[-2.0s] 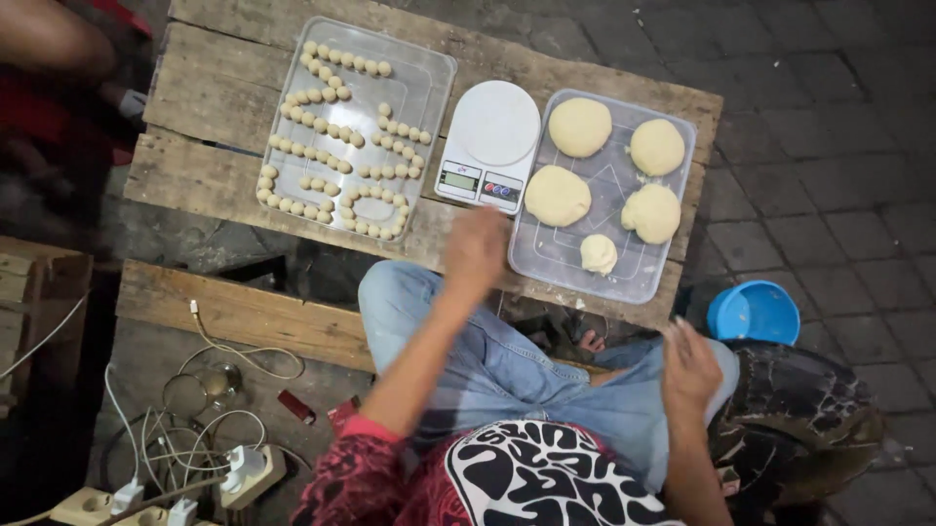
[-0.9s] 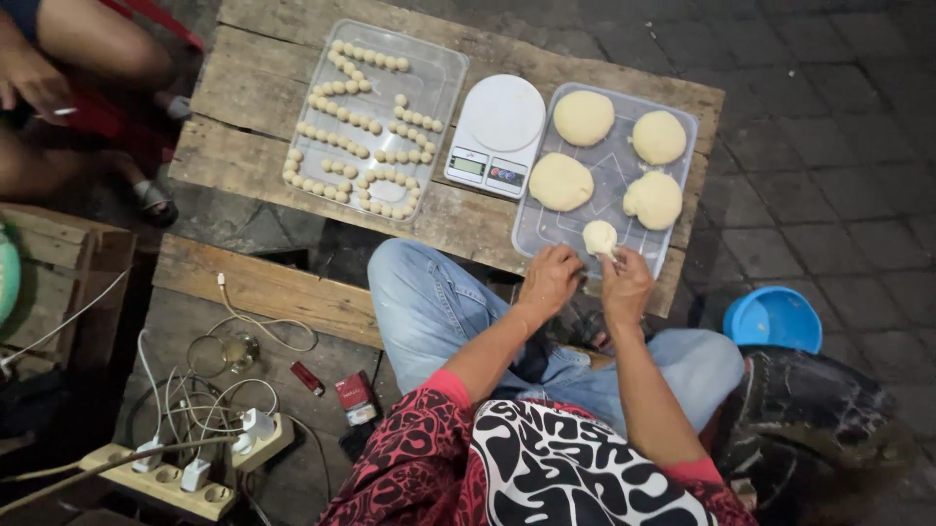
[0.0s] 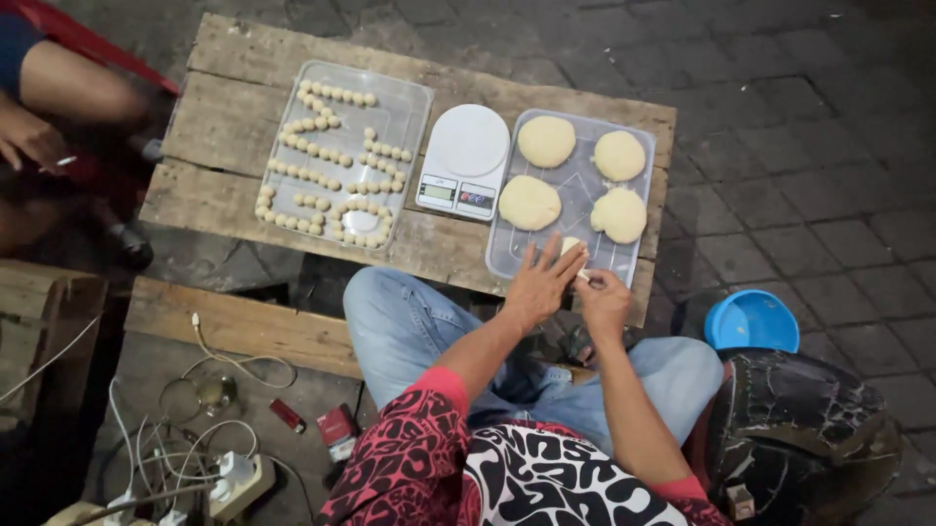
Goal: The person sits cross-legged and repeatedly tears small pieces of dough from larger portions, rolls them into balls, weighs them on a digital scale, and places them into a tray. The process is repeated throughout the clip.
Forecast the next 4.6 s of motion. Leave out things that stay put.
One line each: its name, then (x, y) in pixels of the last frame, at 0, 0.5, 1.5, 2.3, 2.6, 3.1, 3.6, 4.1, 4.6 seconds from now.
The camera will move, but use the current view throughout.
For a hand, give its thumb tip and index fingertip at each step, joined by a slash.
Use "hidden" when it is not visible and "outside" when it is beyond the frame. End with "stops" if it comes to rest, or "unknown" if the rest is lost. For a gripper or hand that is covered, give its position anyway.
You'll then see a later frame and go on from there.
small dough piece: hidden (588, 280) (532, 233) (477, 141) stops
left hand: (560, 284)/(586, 255) (558, 289)/(578, 248) (533, 233)/(532, 227) (449, 194)/(446, 179) (449, 288)/(448, 284) (466, 314)/(473, 303) (480, 334)/(467, 330) (478, 373)/(481, 363) (498, 187)/(506, 180)
right hand: (575, 278)/(584, 271) (592, 289)/(599, 280) (583, 275)/(585, 268) (578, 336)/(580, 331) (567, 339)/(576, 342) (889, 496)/(875, 478) outside outside (712, 169)/(705, 190)

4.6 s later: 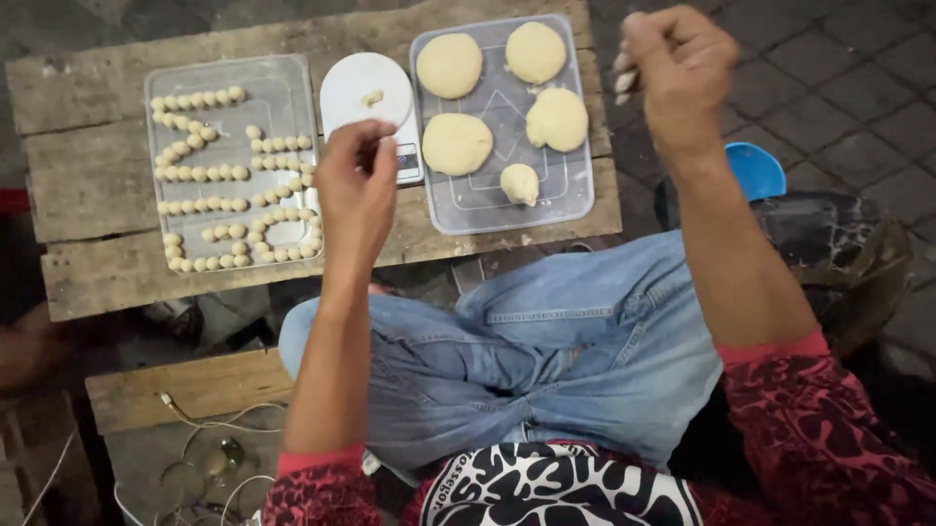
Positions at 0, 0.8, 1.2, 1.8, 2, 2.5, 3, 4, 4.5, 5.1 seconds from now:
small dough piece: (371, 98) (371, 98) (371, 98) (371, 98) (371, 98) (371, 98) (371, 98) (371, 98) (368, 87) (480, 143)
left hand: (388, 146)/(395, 134) (501, 189)/(513, 165) (509, 184)/(520, 165) (512, 179)/(517, 168) (517, 175)/(518, 169) (516, 176)/(518, 169) (521, 169)/(522, 165) (478, 126)/(467, 113) (367, 95)/(355, 79) (472, 136)/(468, 127)
right hand: (631, 25)/(631, 56) (525, 191)/(534, 177) (535, 185)/(534, 170) (537, 162)/(532, 162) (535, 166)/(533, 164) (529, 171)/(535, 162) (535, 166)/(537, 157) (515, 105)/(502, 84) (512, 95)/(505, 86) (485, 146)/(486, 128)

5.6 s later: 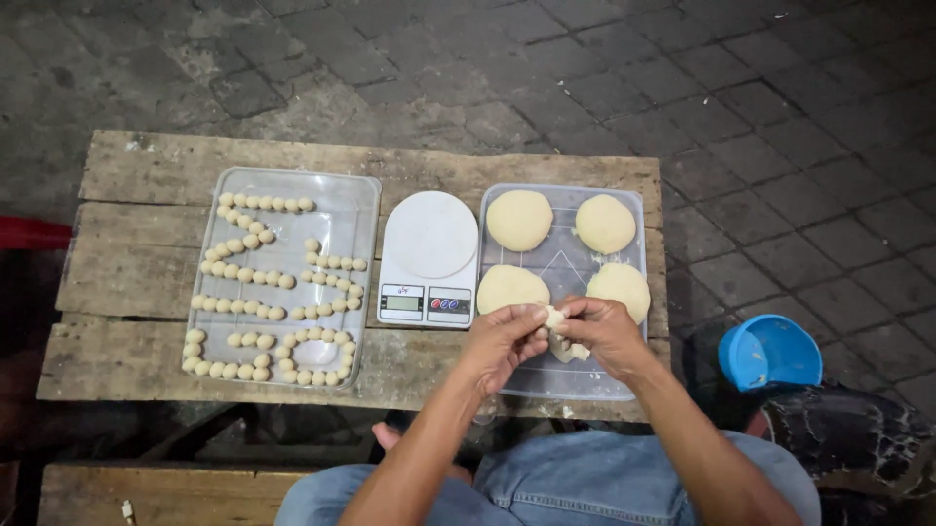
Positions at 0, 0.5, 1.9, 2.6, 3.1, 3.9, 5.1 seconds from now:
left hand: (542, 313)/(540, 313) (552, 311)/(544, 306) (541, 312)/(543, 289) (548, 305)/(550, 311) (544, 314)/(547, 312) (546, 315)/(542, 299) (580, 366)/(592, 356)
right hand: (554, 327)/(557, 315) (545, 323)/(551, 309) (553, 315)/(555, 302) (549, 311)/(555, 302) (562, 319)/(565, 307) (559, 314)/(560, 300) (551, 369)/(554, 309)

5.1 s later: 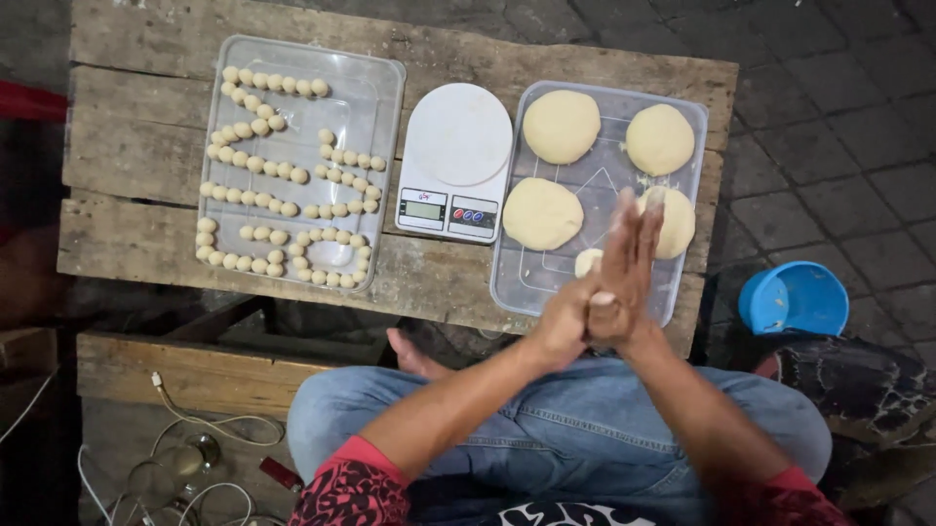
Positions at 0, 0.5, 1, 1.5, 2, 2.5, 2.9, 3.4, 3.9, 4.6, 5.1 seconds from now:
small dough lump: (589, 264) (589, 264) (589, 264) (589, 264) (589, 264) (589, 264) (589, 264) (589, 264) (589, 264) (597, 275) (607, 274)
small dough piece: hidden hidden hidden (514, 206) (350, 139) (356, 144) stops
left hand: (610, 297)/(624, 288) (568, 249)/(608, 212) (614, 293)/(626, 280) (521, 211)/(527, 194) (362, 144)/(360, 127) (354, 148)/(359, 134) (312, 125)/(330, 107) (336, 146)/(356, 123) (338, 153)/(354, 124) (571, 280)/(572, 269) (606, 279)/(610, 263)
right hand: (583, 298)/(598, 233) (571, 333)/(575, 281) (595, 311)/(615, 237) (622, 272)/(641, 201) (616, 241)/(631, 193) (618, 236)/(629, 194) (624, 228)/(628, 194) (614, 227)/(618, 200) (619, 227)/(617, 204) (599, 284)/(617, 258) (607, 276)/(619, 261)

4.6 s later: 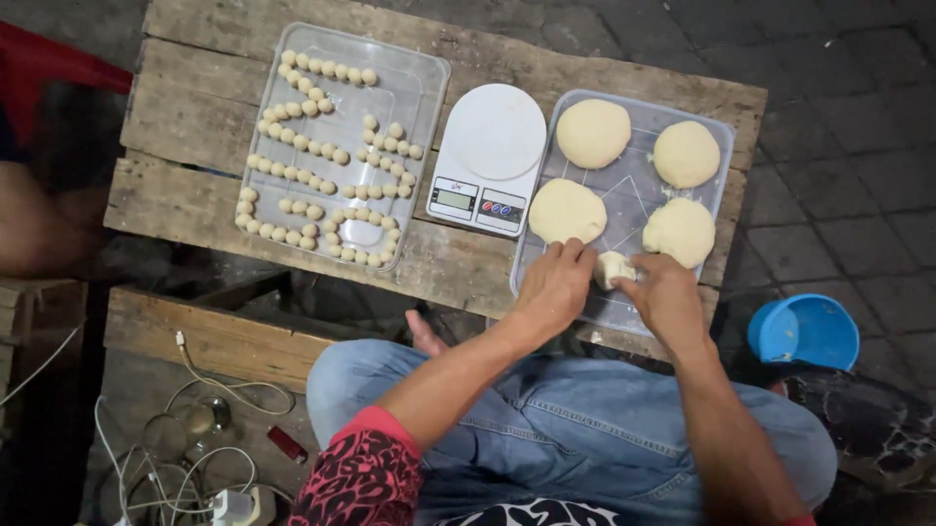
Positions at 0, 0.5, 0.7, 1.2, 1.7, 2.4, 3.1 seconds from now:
small dough piece: hidden hidden hidden (630, 283) (645, 267) (630, 208) (509, 162)
left hand: (587, 273)/(590, 262) (622, 275)/(627, 260) (621, 273)/(622, 267) (615, 271)/(620, 264) (608, 281)/(618, 255) (629, 237)/(608, 207) (500, 160)/(496, 149)
right hand: (614, 282)/(633, 259) (622, 277)/(634, 264) (629, 276)/(639, 262) (627, 285)/(631, 269) (660, 268)/(659, 256) (687, 231)/(671, 189) (625, 276)/(631, 252)

